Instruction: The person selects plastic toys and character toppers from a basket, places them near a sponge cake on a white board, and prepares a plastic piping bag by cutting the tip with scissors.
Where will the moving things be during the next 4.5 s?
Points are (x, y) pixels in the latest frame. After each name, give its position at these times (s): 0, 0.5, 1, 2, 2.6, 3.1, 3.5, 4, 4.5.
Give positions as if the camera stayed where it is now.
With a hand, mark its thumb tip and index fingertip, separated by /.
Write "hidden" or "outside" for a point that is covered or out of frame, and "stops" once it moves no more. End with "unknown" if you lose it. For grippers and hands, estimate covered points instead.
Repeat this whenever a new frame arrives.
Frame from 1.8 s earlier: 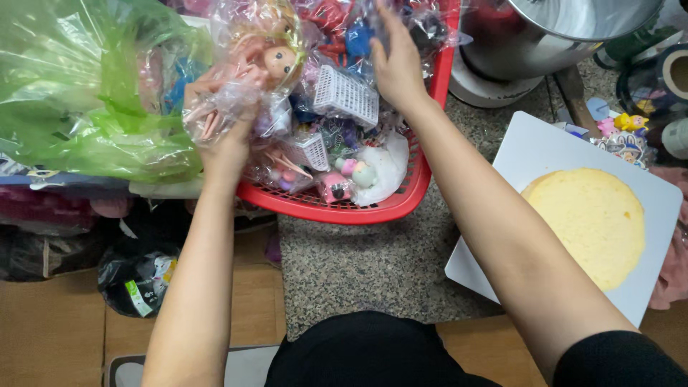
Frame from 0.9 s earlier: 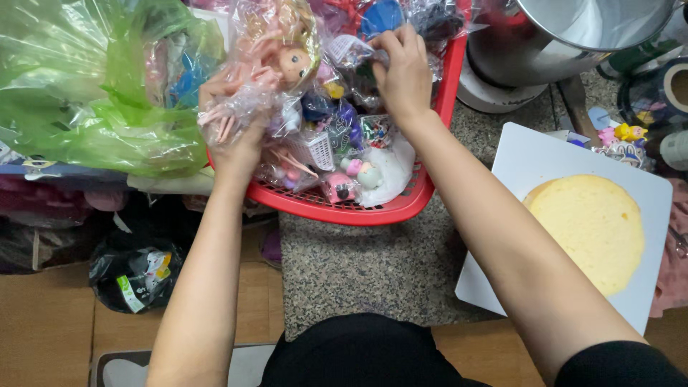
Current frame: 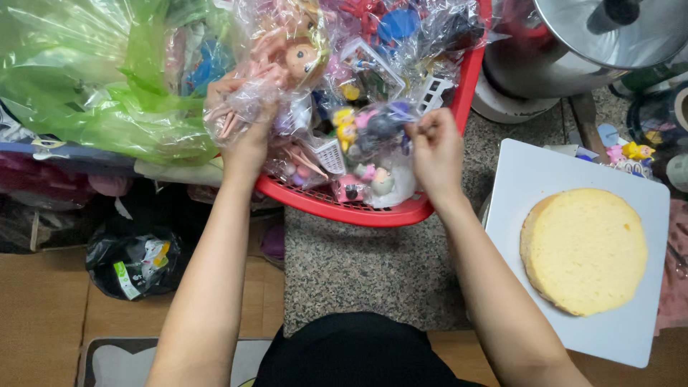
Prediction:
clear bag of yellow, pink and purple figures: (372, 127) (409, 112) (410, 92) (397, 11) stops
green character toy: hidden (348, 141) (348, 141) (348, 141) (348, 141) (338, 142) (380, 135) (397, 136) (480, 139)
left hand: (276, 101)/(248, 89) (268, 105)/(244, 87) (264, 105)/(253, 91) (265, 104)/(251, 89) (262, 106)/(249, 89) (264, 104)/(252, 91) (267, 101)/(245, 84) (266, 99)/(246, 82) (282, 102)/(249, 85)
right hand: (410, 125)/(422, 127) (452, 123)/(470, 127) (458, 110)/(478, 117) (357, 191)/(358, 184) (344, 174)/(342, 160) (344, 157)/(352, 129) (385, 158)/(409, 133) (399, 164)/(431, 133) (472, 145)/(505, 130)

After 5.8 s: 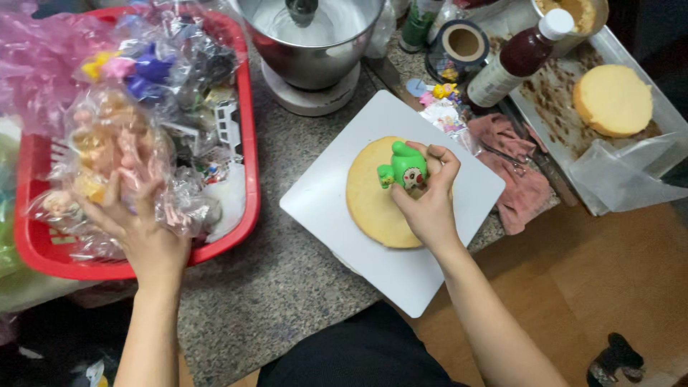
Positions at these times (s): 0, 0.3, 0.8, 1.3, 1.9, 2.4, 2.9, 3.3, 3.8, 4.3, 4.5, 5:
dolls in clear plastic bags: (118, 167) (151, 169) (200, 164) (178, 172) (163, 163) (164, 164) (162, 181) (158, 171) (120, 142) (113, 154) (112, 156) (117, 158)
green character toy: (404, 169) (509, 141) (483, 123) (477, 125) (494, 105) (479, 117) stops
small pink and mint figurine: (185, 221) (185, 221) (185, 221) (185, 221) (185, 221) (185, 221) (185, 221) (185, 221) (185, 221) (184, 166) (168, 170) (176, 194)
white fluffy packet: (228, 202) (228, 202) (228, 202) (228, 202) (228, 202) (228, 202) (228, 202) (228, 202) (228, 202) (228, 202) (228, 202) (197, 189)
left hand: (184, 220)/(160, 188) (231, 226)/(203, 177) (247, 225)/(210, 179) (227, 232)/(194, 196) (224, 230)/(196, 197) (222, 230)/(195, 198) (219, 244)/(199, 206) (168, 211)/(162, 192) (75, 172)/(53, 166) (68, 184)/(51, 183) (65, 185)/(49, 182) (71, 185)/(55, 183)
right hand: (395, 185)/(431, 150) (488, 154)/(530, 138) (478, 129)/(497, 113) (480, 142)/(504, 118) (481, 121)/(507, 107) (488, 120)/(507, 100) (355, 225)/(346, 220) (264, 264)/(254, 257) (233, 229)/(212, 198) (207, 184)/(200, 155) (214, 209)/(191, 162) (216, 191)/(203, 158)

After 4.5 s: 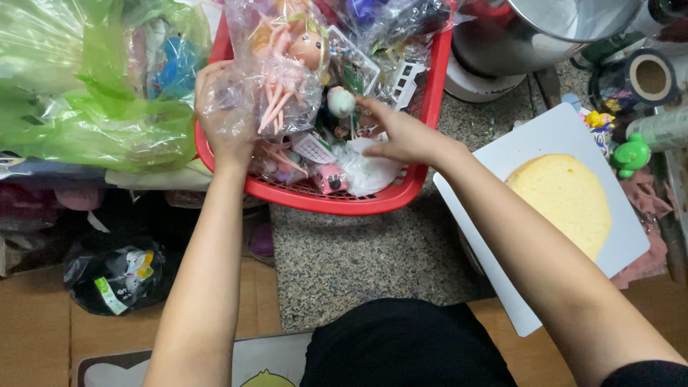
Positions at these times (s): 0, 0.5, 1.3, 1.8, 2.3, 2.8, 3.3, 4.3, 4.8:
dolls in clear plastic bags: (282, 67) (284, 71) (280, 66) (278, 66) (286, 70) (344, 114) (323, 53) stops
small pink and mint figurine: (341, 102) (330, 128) hidden hidden hidden hidden hidden hidden hidden
white fluffy packet: (371, 168) (357, 132) (343, 113) (371, 35) stops
pink toy camera: (330, 180) (330, 180) (330, 180) (318, 157) (347, 178) hidden hidden hidden hidden
left hand: (257, 84)/(243, 75) (258, 85)/(246, 78) (259, 86)/(245, 77) (261, 83)/(246, 74) (271, 95)/(255, 81) (335, 213)/(336, 161) (340, 153)/(322, 129) (549, 245)/(526, 212) (620, 186)/(603, 160)
right hand: (365, 157)/(357, 102) (371, 139)/(371, 101) (371, 145)/(375, 109) (327, 159)/(327, 140) (377, 165)/(376, 146) (443, 213)/(437, 200) (482, 263)/(475, 251) outside outside

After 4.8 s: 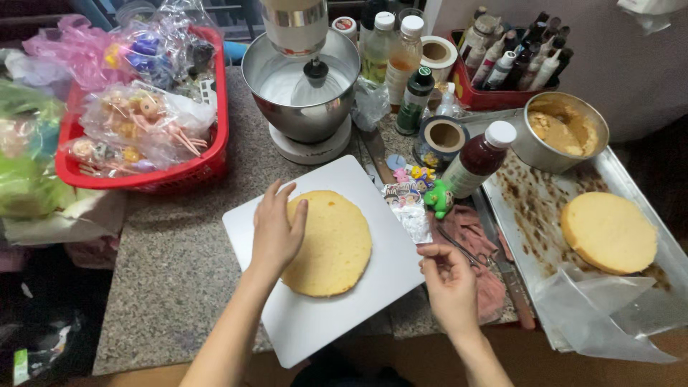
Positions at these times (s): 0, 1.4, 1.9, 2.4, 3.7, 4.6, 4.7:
left hand: (303, 204)/(291, 184) outside outside stops
right hand: (423, 259)/(424, 250) (323, 76)/(320, 74) (321, 73)/(320, 68) (322, 70)/(319, 67) (321, 69)/(317, 63) (324, 71)/(323, 68) (324, 71)/(323, 68)

